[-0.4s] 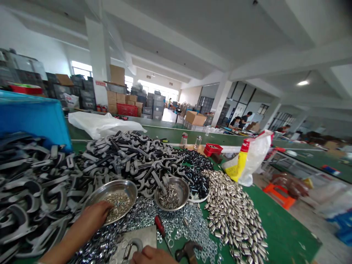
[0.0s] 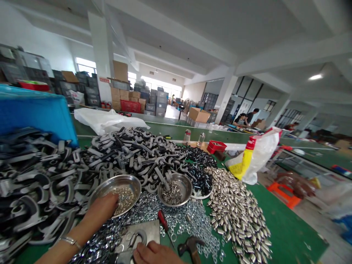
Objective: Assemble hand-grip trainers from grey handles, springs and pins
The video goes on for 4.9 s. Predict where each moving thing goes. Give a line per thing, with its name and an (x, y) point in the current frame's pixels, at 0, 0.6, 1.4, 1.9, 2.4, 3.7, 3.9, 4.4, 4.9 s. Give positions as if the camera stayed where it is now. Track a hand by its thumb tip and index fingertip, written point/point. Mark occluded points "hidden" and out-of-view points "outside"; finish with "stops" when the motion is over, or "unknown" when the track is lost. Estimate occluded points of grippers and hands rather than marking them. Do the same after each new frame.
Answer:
grey and black hand-grip trainer: (134, 246) outside outside outside outside (136, 260) (136, 262) (138, 259) (136, 251)
claw hammer with wooden handle: (193, 251) (193, 251) (193, 251) (186, 239) hidden (173, 236) (172, 234) (172, 235) (168, 237)
left hand: (114, 203)/(115, 206) (118, 245)/(118, 245) outside outside outside (132, 230)/(131, 234) (134, 231)/(131, 234) (135, 233)/(134, 233) (132, 234)/(136, 236)
right hand: outside/(135, 252) (150, 263)/(132, 255) (152, 262)/(131, 257) (175, 250)/(168, 240) unknown

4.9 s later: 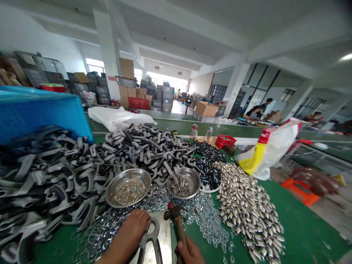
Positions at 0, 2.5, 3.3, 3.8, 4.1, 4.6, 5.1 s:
grey and black hand-grip trainer: (150, 236) outside stops
claw hammer with wooden handle: (179, 226) hidden (149, 251) stops
metal spring with cap: hidden hidden (204, 215) (174, 241) (153, 254) (153, 258) (156, 249)
left hand: (146, 221)/(149, 223) (108, 243)/(112, 241) (186, 212)/(186, 213) (169, 236)/(168, 232) (150, 255)/(153, 248) outside/(146, 263) (89, 212)/(92, 197)

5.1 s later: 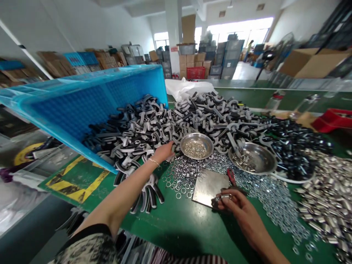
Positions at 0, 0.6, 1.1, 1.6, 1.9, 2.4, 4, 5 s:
grey handle with black grip: (174, 149) (200, 194) (213, 222) (191, 183) (202, 186) (206, 194) (209, 191) (211, 200)
metal spring with cap: (223, 197) (217, 195) (211, 210) (188, 179) (200, 181) (201, 189) (200, 180) (204, 190)
left hand: (173, 154)/(174, 146) (203, 200)/(202, 187) (217, 217)/(219, 214) (194, 178)/(197, 183) (206, 183)/(207, 182) (208, 190)/(210, 189) (206, 183)/(208, 186) (210, 193)/(211, 196)
right hand: (225, 198)/(223, 194) (216, 196)/(216, 194) (212, 195)/(209, 198) (210, 182)/(207, 182) (212, 189)/(207, 191) (213, 204)/(211, 198) (220, 196)/(219, 189) (218, 201)/(217, 228)

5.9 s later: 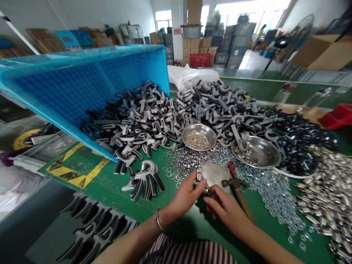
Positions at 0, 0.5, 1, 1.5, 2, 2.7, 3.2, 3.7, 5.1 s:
claw hammer with wooden handle: (240, 195) (240, 195) (240, 195) (240, 195) (240, 195) (244, 191) (241, 197) (241, 196) (239, 175)
grey handle with black grip: (205, 188) (204, 190) (204, 191) (207, 196) (209, 191) (221, 182) (215, 181) stops
metal spring with cap: (199, 177) (199, 180) (200, 183) (203, 188) (204, 183) hidden hidden hidden hidden
left hand: (205, 180)/(202, 185) (205, 184)/(201, 188) (205, 187)/(201, 192) (208, 188)/(209, 190) (209, 185)/(210, 187) (224, 179)/(221, 178) (246, 155)/(247, 159) (240, 162)/(239, 161) (221, 190)/(212, 163)
right hand: (206, 197)/(208, 200) (210, 191)/(208, 211) unknown

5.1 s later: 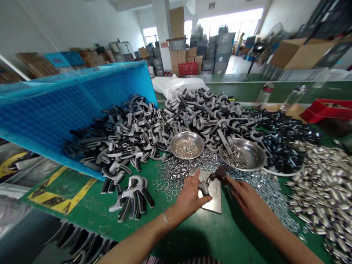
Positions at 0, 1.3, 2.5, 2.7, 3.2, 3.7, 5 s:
grey handle with black grip: (204, 188) (220, 209) (214, 229) (219, 238) (206, 195) stops
grey hooked handle with black grip: (224, 140) (223, 145) (202, 223) (208, 232) (197, 201) stops
metal spring with cap: hidden (227, 203) (217, 221) (221, 233) hidden hidden hidden
left hand: (211, 199)/(200, 171) (225, 156)/(227, 148) (210, 242)/(206, 213) (215, 257)/(211, 219) (220, 169)/(215, 168) (232, 156)/(232, 157) (191, 181)/(188, 183)
right hand: (233, 191)/(227, 176) (228, 205)/(219, 210) (209, 225)/(204, 224) (209, 229)/(201, 223) (239, 160)/(239, 162) (238, 159)/(236, 158) (210, 178)/(212, 181)

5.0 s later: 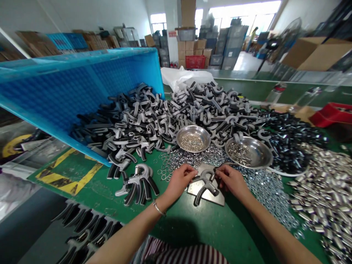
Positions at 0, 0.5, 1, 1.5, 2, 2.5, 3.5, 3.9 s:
claw hammer with wooden handle: (225, 171) (227, 172) (236, 175) (225, 185) (243, 181) (245, 183) (251, 186) (251, 186)
red-handled screwdriver: (233, 174) (233, 174) (233, 174) (233, 174) (233, 174) (235, 170) (206, 158) (218, 158)
grey handle with black grip: (211, 188) (211, 188) (212, 190) (212, 188) (199, 194) (199, 193) (200, 188) (200, 188)
grey hooked handle with black grip: (201, 191) (200, 192) (205, 182) (207, 178) (212, 191) stops
left hand: (197, 172)/(195, 174) (207, 176)/(203, 177) (212, 186)/(209, 183) (208, 191)/(201, 166) (203, 185)/(202, 175) (205, 191)/(202, 177) stops
right hand: (216, 171)/(217, 175) (223, 178)/(224, 176) (235, 184)/(234, 183) (228, 193)/(228, 196) (234, 174)/(239, 178) (226, 171)/(227, 171) (209, 159)/(209, 164) (215, 162)/(218, 165)

